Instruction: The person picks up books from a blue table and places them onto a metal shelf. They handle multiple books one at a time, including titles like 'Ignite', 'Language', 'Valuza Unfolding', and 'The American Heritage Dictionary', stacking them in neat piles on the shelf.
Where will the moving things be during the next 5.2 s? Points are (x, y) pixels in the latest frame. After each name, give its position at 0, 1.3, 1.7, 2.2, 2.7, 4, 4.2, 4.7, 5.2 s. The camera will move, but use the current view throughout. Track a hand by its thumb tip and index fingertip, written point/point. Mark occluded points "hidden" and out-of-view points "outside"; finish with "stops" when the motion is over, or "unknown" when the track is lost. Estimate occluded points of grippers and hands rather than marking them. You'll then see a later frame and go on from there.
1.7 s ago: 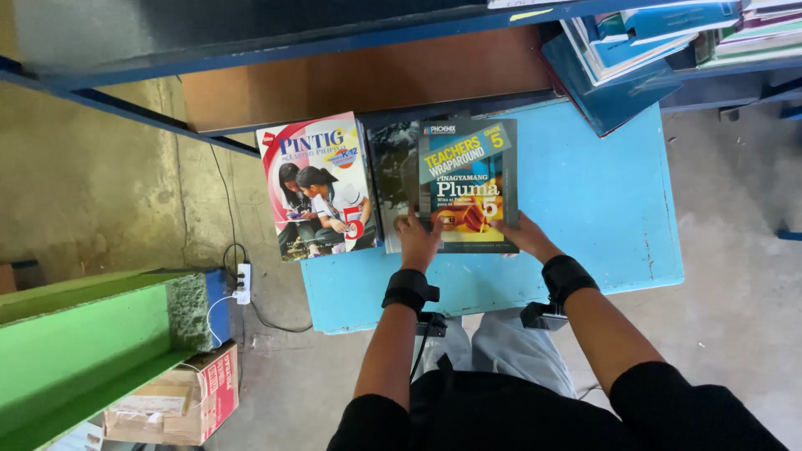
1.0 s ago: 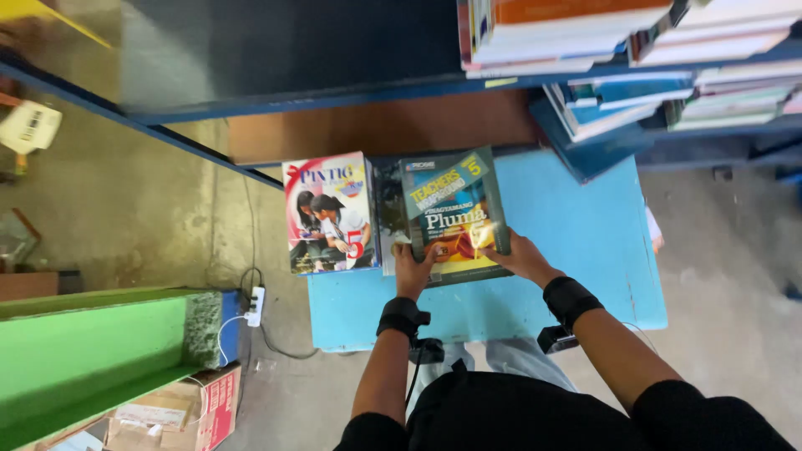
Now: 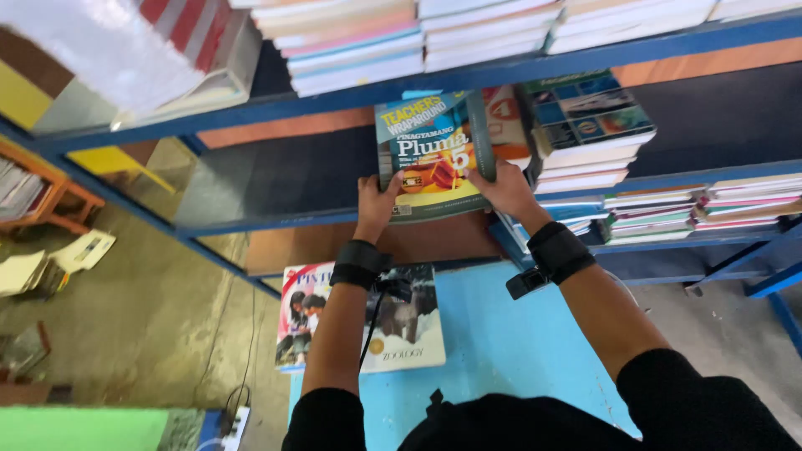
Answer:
Pluma 5 teacher's textbook: (432, 150) (474, 115) (475, 121) (482, 127) stops
Zoology book with cougar cover: (403, 319) (403, 319) (403, 319) (403, 319) (403, 319) (391, 283) (397, 283) (408, 289) (407, 294)
left hand: (401, 174)/(384, 181) (444, 136)/(419, 126) (445, 143)/(422, 133) (423, 257)/(401, 237) (402, 345)/(377, 332) (400, 349)/(382, 322) (405, 353)/(386, 324) (404, 326)/(387, 322) (397, 329)/(377, 335)
right hand: (466, 172)/(479, 167) (505, 136)/(515, 111) (511, 142)/(515, 121) (511, 231)/(523, 201) (452, 325)/(461, 316) (429, 305)/(433, 316) (435, 304)/(439, 315) (448, 304)/(453, 310) (445, 303)/(448, 308)

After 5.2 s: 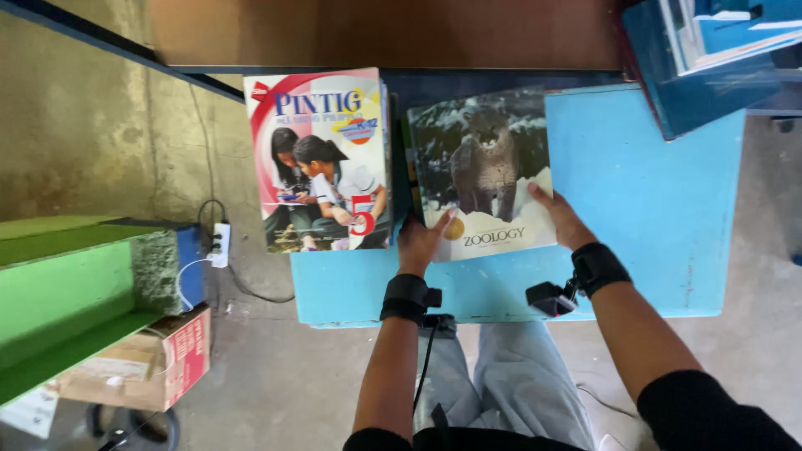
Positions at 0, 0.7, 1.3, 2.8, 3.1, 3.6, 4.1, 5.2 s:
Zoology book with cougar cover: (484, 175) (562, 193) (626, 219) (673, 249) (666, 265) (572, 259) (511, 98) outside
tied bundle of green HELE books: hidden (512, 183) (629, 197) (609, 244) stops
left hand: (450, 217)/(413, 213) (533, 242)/(496, 229) (587, 249)/(545, 205) (605, 263)/(557, 246) (572, 281)/(597, 272) (484, 257)/(432, 231) (435, 138)/(392, 101) (490, 72)/outside
right hand: (530, 188)/(525, 188) (620, 206)/(621, 195) (660, 245)/(674, 227) (704, 277)/(708, 275) (691, 294)/(696, 288) (615, 272)/(627, 240) (566, 119)/(579, 131) (518, 81)/outside

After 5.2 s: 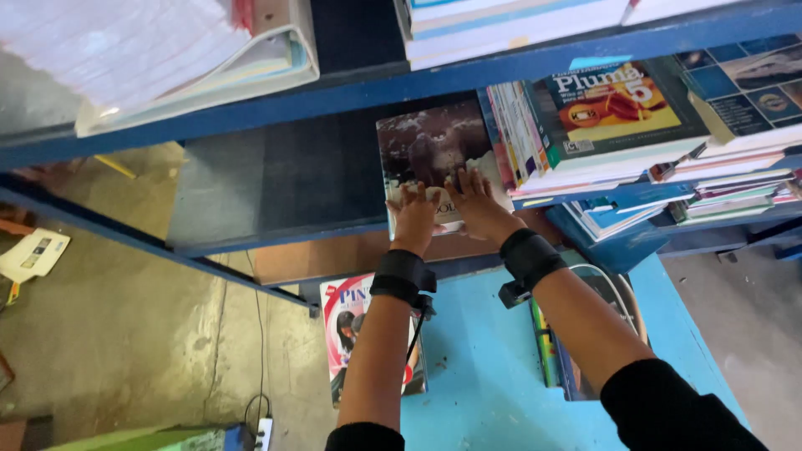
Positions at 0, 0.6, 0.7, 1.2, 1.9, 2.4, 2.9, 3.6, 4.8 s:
Zoology book with cougar cover: (441, 163) (439, 143) (438, 144) (454, 159) stops
black Under Stars and Stripes book: (601, 319) (601, 319) (601, 319) (601, 319) (571, 312) (595, 328) (577, 343) (468, 249) (450, 138)
left hand: (443, 230)/(438, 189) (443, 211)/(438, 171) (441, 209)/(436, 171) (481, 253)/(479, 225) (551, 363)/(524, 342) (575, 364)/(528, 360) (561, 398)/(517, 395) (437, 299)/(403, 285) (430, 205)/(401, 171)
right hand: (460, 232)/(447, 180) (456, 210)/(444, 159) (456, 211)/(444, 161) (489, 254)/(483, 222) (622, 356)/(635, 335) (625, 351)/(643, 359) (620, 366)/(629, 358) (512, 249)/(530, 261) (467, 199)/(451, 172)

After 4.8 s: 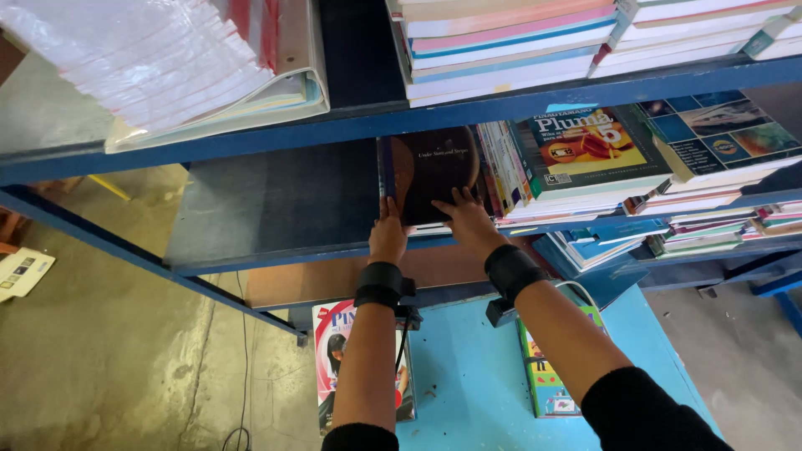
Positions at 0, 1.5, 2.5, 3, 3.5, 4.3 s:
black Under Stars and Stripes book: (431, 169) (435, 194) stops
tied bundle of green HELE books: (558, 361) (558, 361) (533, 335) (545, 338) (519, 350) (449, 238)
left hand: (412, 229)/(387, 197) (492, 378)/(484, 363) (518, 374)/(493, 389) (530, 366)/(500, 373) (494, 394)/(491, 379) (417, 272)/(393, 270)
right hand: (446, 224)/(432, 199) (558, 370)/(552, 353) (575, 351)/(575, 352) (572, 355)/(572, 357) (554, 378)/(560, 373) (490, 264)/(497, 259)

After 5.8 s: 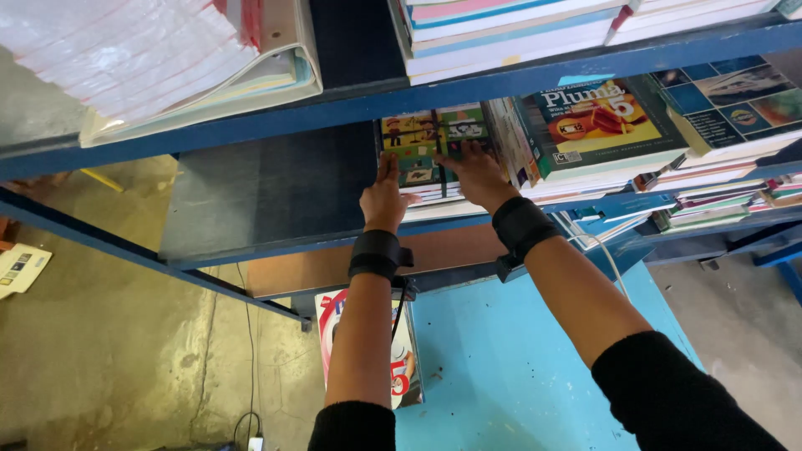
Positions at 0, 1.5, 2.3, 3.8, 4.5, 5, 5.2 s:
book stack with Pintig 5 cover: (366, 348) (366, 348) (366, 348) (377, 280) (364, 289) stops
left hand: (419, 198)/(391, 152) (402, 332)/(379, 314) (377, 408)/(377, 419) (366, 338)/(371, 356) (353, 343)/(377, 344) (363, 348)/(372, 345) (370, 348)/(376, 343)
right hand: (467, 174)/(432, 151) (479, 332)/(472, 313) (456, 354)/(455, 353) (439, 291)/(426, 294) (438, 282)/(431, 302) (427, 279)/(422, 301) (435, 286)/(433, 301)

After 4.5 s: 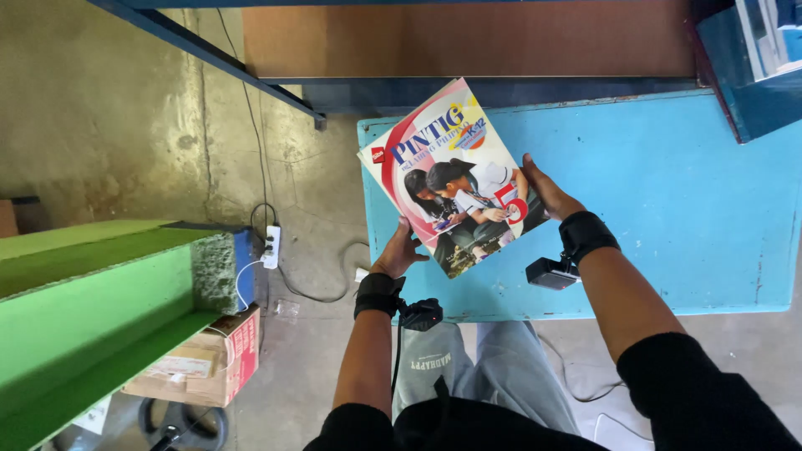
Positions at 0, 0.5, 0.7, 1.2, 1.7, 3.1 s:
book stack with Pintig 5 cover: (452, 177) (452, 174) (451, 179) (493, 198) (568, 239) (729, 398)
left hand: (397, 214)/(419, 212) (406, 219)/(411, 210) (415, 222)/(418, 210) (444, 237)/(428, 218) (495, 258)/(475, 231) (542, 308)/(508, 242)
right hand: (527, 155)/(501, 174) (514, 150)/(491, 172) (520, 159)/(505, 175) (560, 189)/(544, 198) (600, 234)/(576, 245) (612, 293)/(626, 286)

